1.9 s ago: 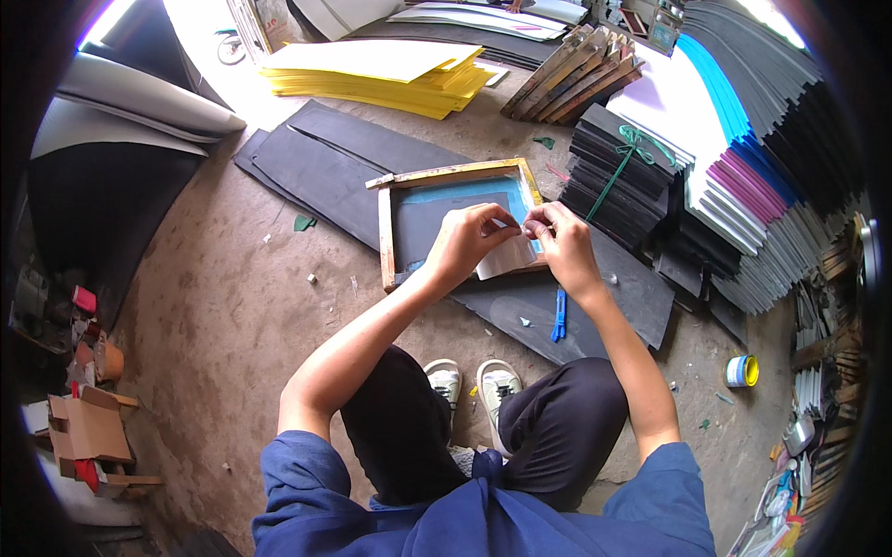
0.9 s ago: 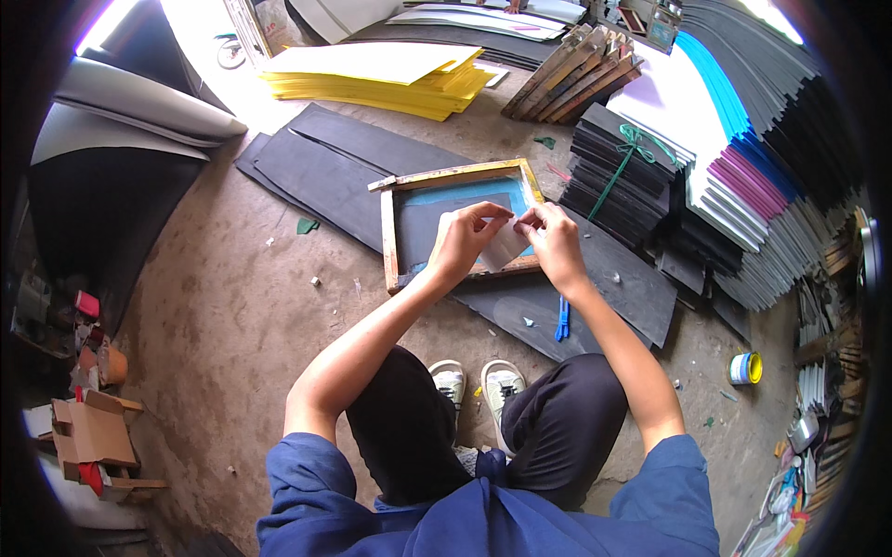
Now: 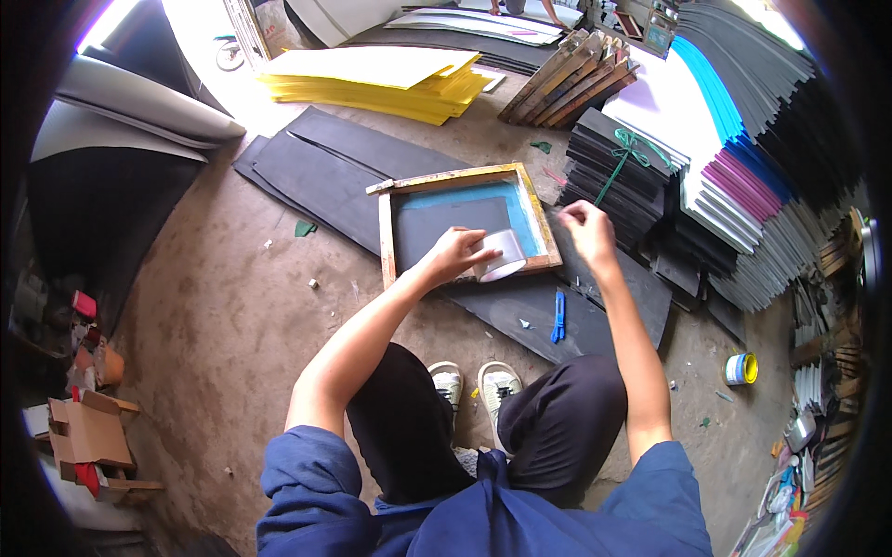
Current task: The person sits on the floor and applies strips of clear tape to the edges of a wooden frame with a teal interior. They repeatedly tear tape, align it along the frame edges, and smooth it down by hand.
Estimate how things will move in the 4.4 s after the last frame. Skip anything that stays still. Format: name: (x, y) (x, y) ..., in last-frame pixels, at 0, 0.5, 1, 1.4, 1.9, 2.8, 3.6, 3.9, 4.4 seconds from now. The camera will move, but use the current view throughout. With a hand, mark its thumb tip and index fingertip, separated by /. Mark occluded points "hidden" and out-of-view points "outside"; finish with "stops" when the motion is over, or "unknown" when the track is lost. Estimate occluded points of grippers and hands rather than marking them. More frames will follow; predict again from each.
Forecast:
roll of clear tape: (498, 256) (452, 248) (427, 253) (411, 264) (405, 271) (372, 287) (378, 283) (380, 284) (367, 285)
left hand: (497, 256)/(479, 248) (469, 255)/(439, 252) (444, 251)/(419, 243) (409, 235)/(401, 244) (394, 247)/(394, 255) (370, 265)/(360, 280) (375, 260)/(365, 276) (376, 261)/(366, 277) (379, 268)/(371, 277)
right hand: (562, 217)/(563, 216) (564, 217)/(568, 219) (598, 225)/(599, 226) (599, 228)/(599, 229) (570, 238)/(572, 240) (548, 264)/(564, 247) (548, 266)/(569, 253) (549, 267)/(580, 251) (563, 268)/(590, 254)

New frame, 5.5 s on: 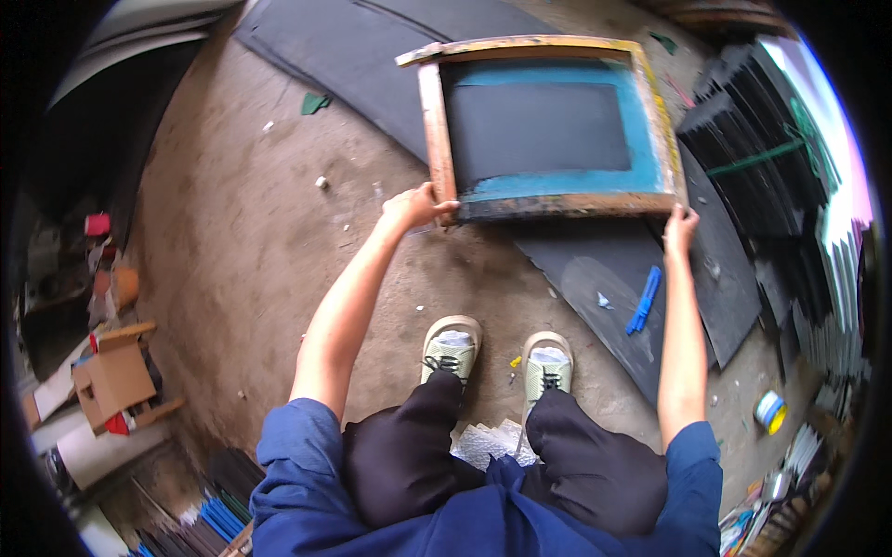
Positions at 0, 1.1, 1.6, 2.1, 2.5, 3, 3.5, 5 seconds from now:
roll of clear tape: (422, 217) (412, 223) (419, 222) (422, 222) (391, 236) (577, 232) (620, 262) (620, 262)
blue utility knife: (644, 299) (471, 252) (455, 248) (473, 291) (470, 207) (610, 261) (625, 304) (625, 304)
strip of clear tape: hidden hidden hidden (554, 203) (554, 203) (554, 203) (554, 203) (533, 217)
left hand: (460, 207)/(428, 189) (444, 206)/(425, 201) (450, 207)/(427, 203) (452, 208)/(429, 203) (414, 213)/(390, 208) (574, 265)/(583, 241) (585, 264)/(599, 244) (424, 203)/(422, 193)
right hand: (675, 199)/(686, 203) (460, 226)/(474, 223) (451, 221)/(466, 222) (463, 263)/(477, 262) (457, 218)/(477, 197) (603, 251)/(619, 233) (664, 244)/(671, 234) (645, 219)/(646, 217)

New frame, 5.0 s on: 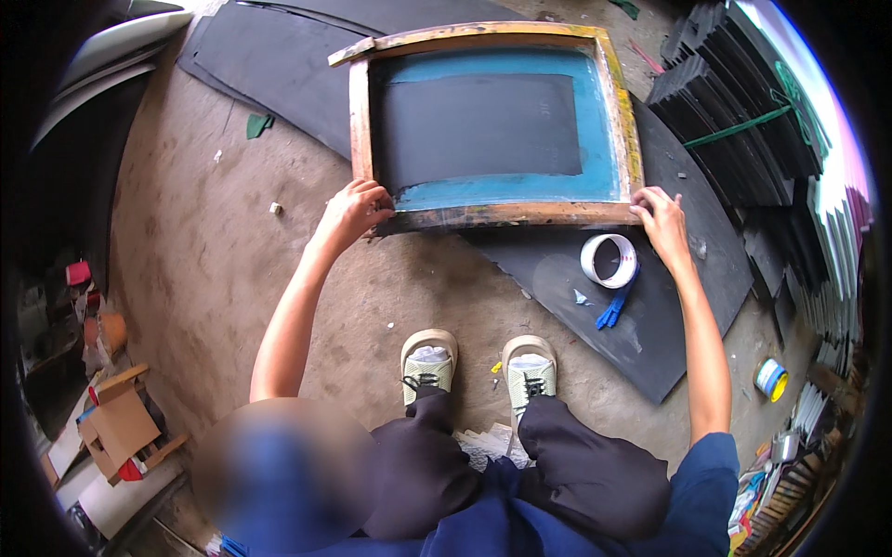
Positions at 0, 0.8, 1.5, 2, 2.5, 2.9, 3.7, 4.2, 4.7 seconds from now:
strip of clear tape: (510, 214) (545, 165) (605, 208) (527, 171) (494, 168) (504, 198) (503, 209) (509, 209) (511, 210)
left hand: (390, 213)/(386, 203) (309, 224)/(290, 194) (261, 356)/(243, 313) (278, 229)/(274, 201) (348, 176)/(346, 176) (376, 195)/(372, 193) (385, 201)/(384, 193) (391, 205)/(395, 198) (390, 203)/(392, 200)
right hand: (635, 208)/(636, 206) (766, 211)/(772, 202) (832, 244)/(839, 239) (751, 176)/(757, 156) (656, 161)/(656, 163) (629, 182)/(635, 180) (631, 207)/(631, 191) stops

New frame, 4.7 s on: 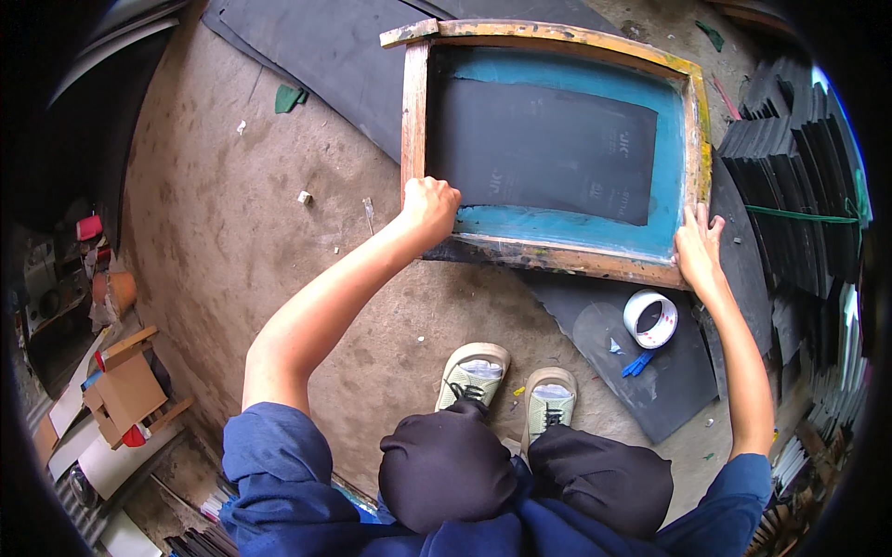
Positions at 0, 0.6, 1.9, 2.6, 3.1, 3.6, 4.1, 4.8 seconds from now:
left hand: (437, 213)/(440, 210) (427, 215)/(438, 191) (424, 254)/(429, 219) (426, 236)/(427, 228) (419, 250)/(427, 239) (417, 259)/(434, 241) (410, 276)/(430, 250) (421, 255)/(433, 232)
right hand: (681, 259)/(684, 240) (682, 242)/(681, 234) (689, 279)/(696, 253) (681, 268)/(682, 262) (681, 276)/(677, 267) (687, 282)/(680, 267) (449, 276)/(442, 227) (658, 283)/(683, 252)

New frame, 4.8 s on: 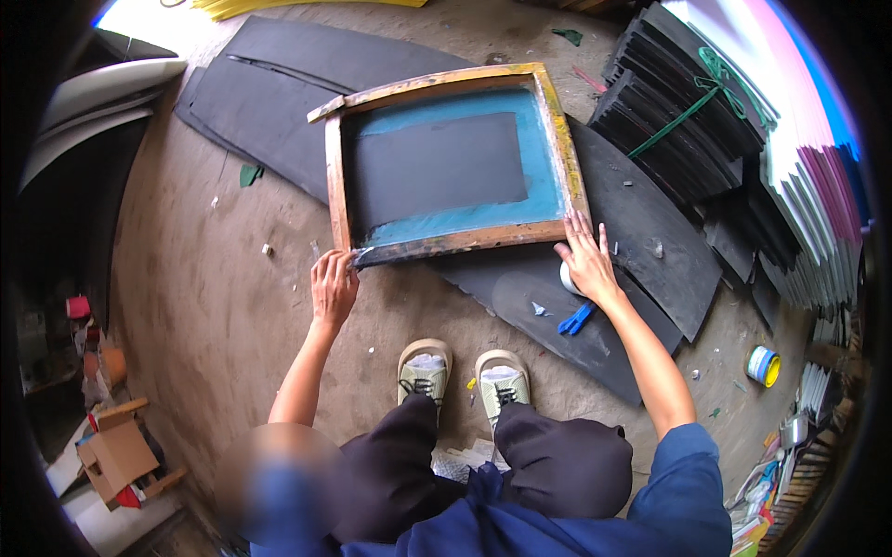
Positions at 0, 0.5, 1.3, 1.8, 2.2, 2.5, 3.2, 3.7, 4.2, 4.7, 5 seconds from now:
wooden frame with teal screen: (449, 163) (449, 163) (449, 163) (449, 163) (444, 162) (432, 157) (306, 12) (383, 125) (443, 162) (443, 170) (443, 170)
left hand: (353, 271)/(358, 248) (520, 233)/(524, 223) (394, 280)/(399, 238) (345, 263)/(325, 245) (357, 219)/(347, 239) (360, 219)/(339, 238) (305, 184)/(331, 195) (280, 191)/(238, 195) (364, 251)/(345, 246) (406, 255)/(377, 230) (429, 247)/(414, 215)
right hand: (562, 245)/(574, 211) (581, 210)/(582, 191) (584, 211)/(586, 191) (399, 269)/(388, 238) (386, 269)/(369, 247) (393, 269)/(371, 247) (371, 167)/(439, 137) (506, 193)/(513, 188) (540, 202)/(558, 180) (572, 268)/(582, 259) (579, 275)/(588, 267)

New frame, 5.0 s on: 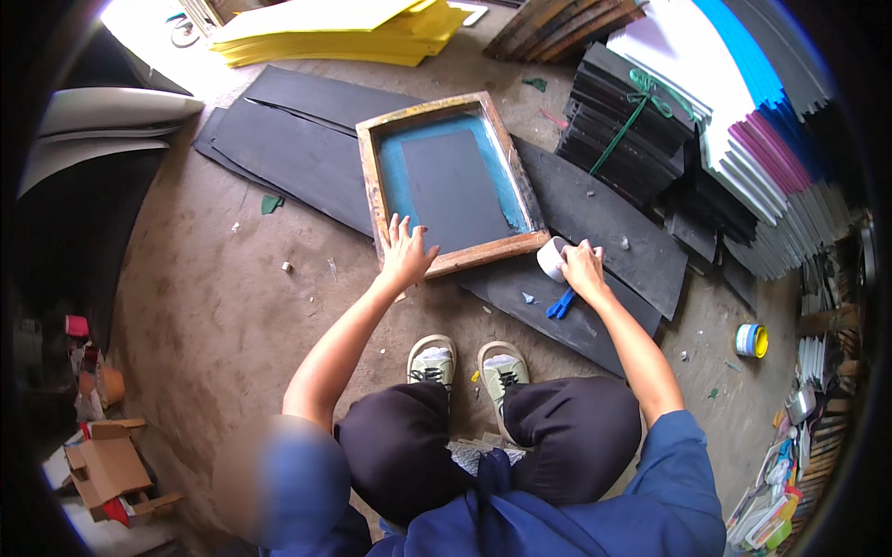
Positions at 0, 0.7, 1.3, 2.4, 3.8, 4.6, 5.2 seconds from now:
roll of clear tape: (556, 259) (455, 199) (502, 263) (521, 297) (511, 306) (493, 255) (481, 229)
left hand: (435, 250)/(422, 226) (452, 220)/(407, 172) (461, 287)/(474, 211) (493, 284)/(493, 250) (462, 299)/(483, 266) (467, 270)/(459, 191) (426, 226)/(404, 190)
right hand: (559, 267)/(565, 260) (502, 240)/(495, 229) (512, 262)/(533, 192) (508, 315)/(521, 240) (542, 284)/(521, 217) (513, 277)/(528, 214) (511, 255)/(514, 231)

